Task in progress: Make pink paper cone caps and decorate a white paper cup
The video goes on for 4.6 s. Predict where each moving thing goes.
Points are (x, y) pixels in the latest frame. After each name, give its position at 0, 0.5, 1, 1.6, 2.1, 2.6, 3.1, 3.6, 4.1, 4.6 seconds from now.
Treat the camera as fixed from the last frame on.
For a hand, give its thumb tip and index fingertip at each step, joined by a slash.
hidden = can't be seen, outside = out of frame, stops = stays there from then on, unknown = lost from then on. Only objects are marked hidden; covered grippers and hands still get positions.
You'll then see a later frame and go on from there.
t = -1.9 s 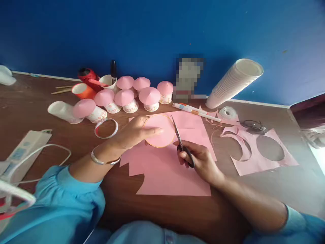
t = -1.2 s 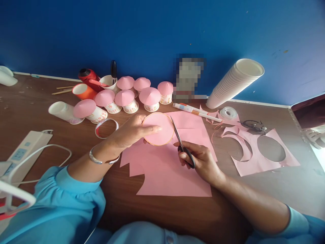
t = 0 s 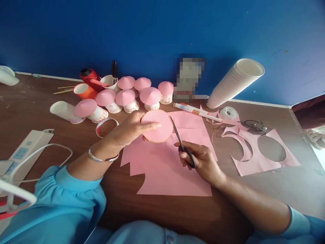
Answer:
pink paper circle: (157, 126) (158, 132) (157, 132) (155, 128) (154, 128) (158, 129) (163, 117) (164, 123) (163, 142) (156, 133)
black-handled scissors: (181, 143) (180, 143) (180, 144) (180, 144) (180, 144) (182, 142) (180, 143) (188, 135) (181, 135) (185, 131)
left hand: (162, 124)/(160, 127) (165, 131)/(171, 125) (164, 129)/(170, 121) (161, 126)/(163, 122) (160, 125)/(165, 119) (164, 129)/(161, 130) (166, 123)/(162, 125) (170, 129)/(169, 128) (164, 141)/(168, 138) (160, 134)/(159, 133)
right hand: (179, 152)/(173, 147) (176, 153)/(172, 148) (178, 153)/(172, 148) (178, 154)/(172, 148) (178, 154)/(173, 148) (182, 149)/(175, 146) (181, 149)/(173, 148) (179, 144)/(180, 133) (173, 149)/(175, 136) (176, 139)/(178, 129)

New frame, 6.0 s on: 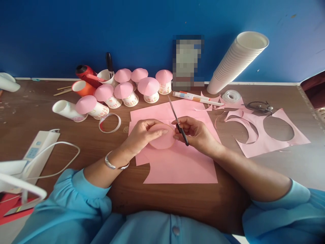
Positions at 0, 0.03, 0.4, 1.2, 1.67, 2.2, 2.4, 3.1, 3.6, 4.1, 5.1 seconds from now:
pink paper circle: (162, 136) (162, 136) (155, 133) (151, 128) stops
black-handled scissors: (178, 125) (177, 125) (176, 131) (172, 132) stops
left hand: (170, 130)/(168, 129) (170, 130)/(168, 130) (161, 123)/(161, 125) (155, 116)/(154, 120) (155, 116)/(155, 119) (155, 116)/(152, 122) (155, 116)/(150, 122) (154, 113)/(155, 115) (155, 114)/(155, 117) (155, 114)/(155, 117) (154, 114)/(151, 119)
right hand: (171, 138)/(173, 126) (171, 137)/(173, 126) (171, 140)/(170, 131) (171, 143)/(165, 137) stops

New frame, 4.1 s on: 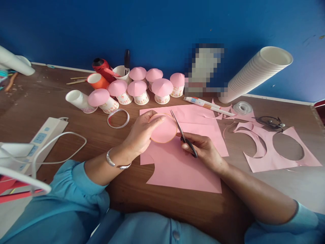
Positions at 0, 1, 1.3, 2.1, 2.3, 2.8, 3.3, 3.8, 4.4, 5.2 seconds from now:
pink paper circle: (163, 128) (161, 128) (162, 129) (169, 137) (169, 139) (164, 136) (164, 138) (163, 139) (163, 139) (169, 135)
black-handled scissors: (183, 135) (183, 135) (188, 130) (190, 129) (188, 133) (182, 138) (183, 139) (183, 139) (183, 138) (192, 130)
left hand: (169, 116)/(167, 118) (168, 115)/(163, 120) (168, 116)/(162, 121) (177, 127)/(172, 130) (180, 131)/(179, 132) (173, 129)/(177, 129) (176, 130)/(179, 131) (174, 130)/(179, 132) (175, 130)/(176, 133) unknown
right hand: (180, 145)/(173, 137) (180, 145)/(174, 139) (186, 139)/(180, 131) (181, 144)/(182, 133) (180, 146)/(178, 135) (180, 151)/(177, 141) (181, 152)/(176, 145) (181, 153)/(181, 151) (181, 153)/(174, 143) (183, 143)/(183, 131)

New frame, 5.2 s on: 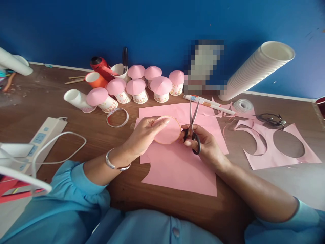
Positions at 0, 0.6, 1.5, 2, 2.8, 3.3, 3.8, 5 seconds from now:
pink paper circle: (168, 134) (172, 131) (165, 129) (165, 129) (165, 129) (165, 130) hidden (161, 126)
black-handled scissors: (191, 128) (193, 127) (185, 133) stops
right hand: (183, 142)/(182, 129) (183, 140)/(186, 128) (182, 146)/(180, 140) (183, 147)/(177, 140) (182, 146)/(180, 144) (182, 146)/(176, 139) (183, 145)/(175, 137) (182, 146)/(174, 138)

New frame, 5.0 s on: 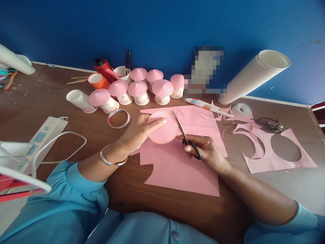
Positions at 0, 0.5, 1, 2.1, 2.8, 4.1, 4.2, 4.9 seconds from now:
pink paper circle: (162, 127) hidden hidden (158, 124) hidden (171, 125) (172, 126) (172, 141)
black-handled scissors: (184, 136) (184, 136) (184, 136) (184, 137) (186, 133) (196, 129) (196, 129) (190, 134)
right hand: (183, 148)/(174, 140) (182, 148)/(174, 140) (182, 148)/(174, 140) (182, 148)/(175, 141) (188, 144)/(178, 139) (185, 140)/(187, 129) (184, 141)/(187, 130) (182, 148)/(183, 137)

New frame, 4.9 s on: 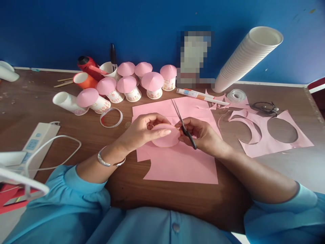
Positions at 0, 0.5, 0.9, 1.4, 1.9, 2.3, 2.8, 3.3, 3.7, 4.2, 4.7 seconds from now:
pink paper circle: (165, 135) (164, 125) (168, 138) (155, 127) (154, 128) (155, 129) (164, 134) (167, 126) (163, 125) (164, 126) (165, 128)
black-handled scissors: (183, 126) (182, 123) (186, 124) (180, 126) (176, 132) (180, 126) (185, 124) (187, 121) stops
left hand: (173, 132)/(171, 128) (167, 119)/(164, 120) (174, 136)/(171, 136) (161, 119)/(158, 120) (162, 121)/(159, 121) (162, 122)/(159, 123) (172, 130)/(168, 130) (170, 123)/(160, 129) (164, 119)/(156, 124) (166, 120)/(156, 126) (167, 122)/(158, 127)
right hand: (176, 141)/(177, 129) (173, 138)/(177, 125) (178, 133)/(179, 122) (177, 135)/(172, 130) (175, 144)/(173, 145) (176, 139)/(172, 131) (174, 136)/(177, 128) (176, 132)/(180, 127) (177, 131)/(178, 122) stops

